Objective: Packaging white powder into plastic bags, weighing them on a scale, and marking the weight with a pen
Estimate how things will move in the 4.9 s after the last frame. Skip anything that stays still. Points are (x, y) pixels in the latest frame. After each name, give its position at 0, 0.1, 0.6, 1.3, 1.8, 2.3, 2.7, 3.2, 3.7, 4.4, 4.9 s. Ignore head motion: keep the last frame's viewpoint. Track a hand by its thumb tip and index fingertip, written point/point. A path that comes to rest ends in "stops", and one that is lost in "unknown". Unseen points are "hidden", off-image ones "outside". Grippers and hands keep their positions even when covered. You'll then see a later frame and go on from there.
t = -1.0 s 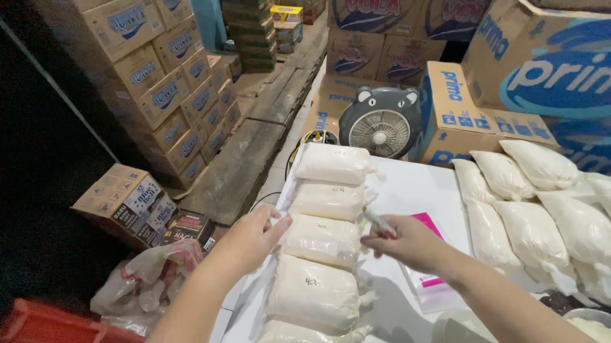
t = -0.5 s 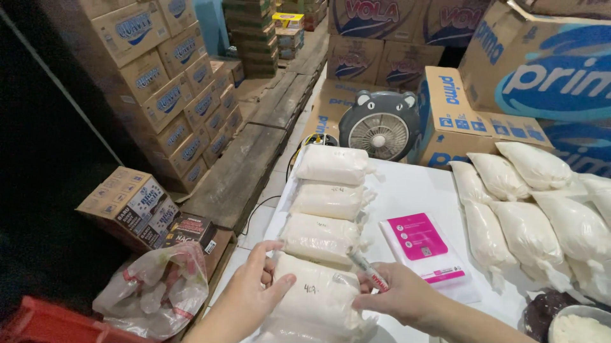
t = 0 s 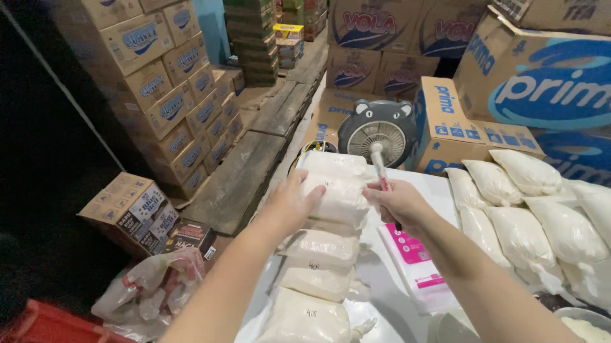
marker pen: (383, 181) (380, 194) (363, 306) (379, 242) (376, 159) (449, 210) (530, 300) outside outside outside outside
bag of white powder with handwritten weight: (307, 321) (307, 321) (307, 321) (321, 246) (339, 168) stops
left hand: (325, 188)/(306, 175) (330, 198)/(310, 184) (294, 278)/(275, 256) (292, 231)/(284, 207) (327, 164)/(312, 152) (421, 255)/(417, 213) outside/(520, 308) outside outside (558, 319)/(547, 282) (438, 302)/(438, 285)
right hand: (363, 192)/(364, 192) (361, 200)/(363, 200) (356, 323)/(359, 298) (371, 256)/(382, 262) (369, 171)/(373, 171) (449, 229)/(438, 216) (548, 320)/(538, 286) outside outside outside (478, 299)/(475, 289)

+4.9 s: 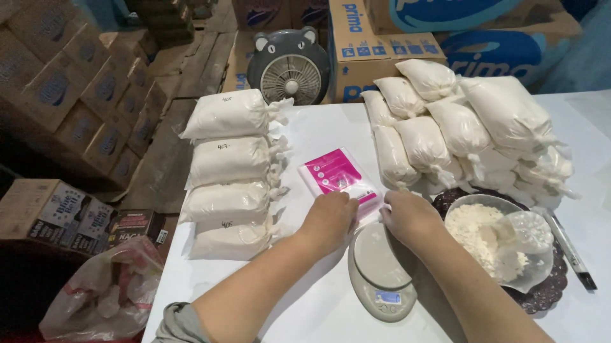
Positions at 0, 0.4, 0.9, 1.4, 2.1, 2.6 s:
left hand: (351, 222)/(351, 207) (363, 214)/(360, 201) (358, 207)/(362, 198) (359, 215)/(359, 200) (356, 202)/(354, 205) (362, 204)/(354, 208)
right hand: (384, 210)/(384, 201) (385, 204)/(381, 191) (379, 201)/(382, 185) (385, 194)/(385, 185) (386, 205)/(383, 201) (384, 199)/(381, 204)

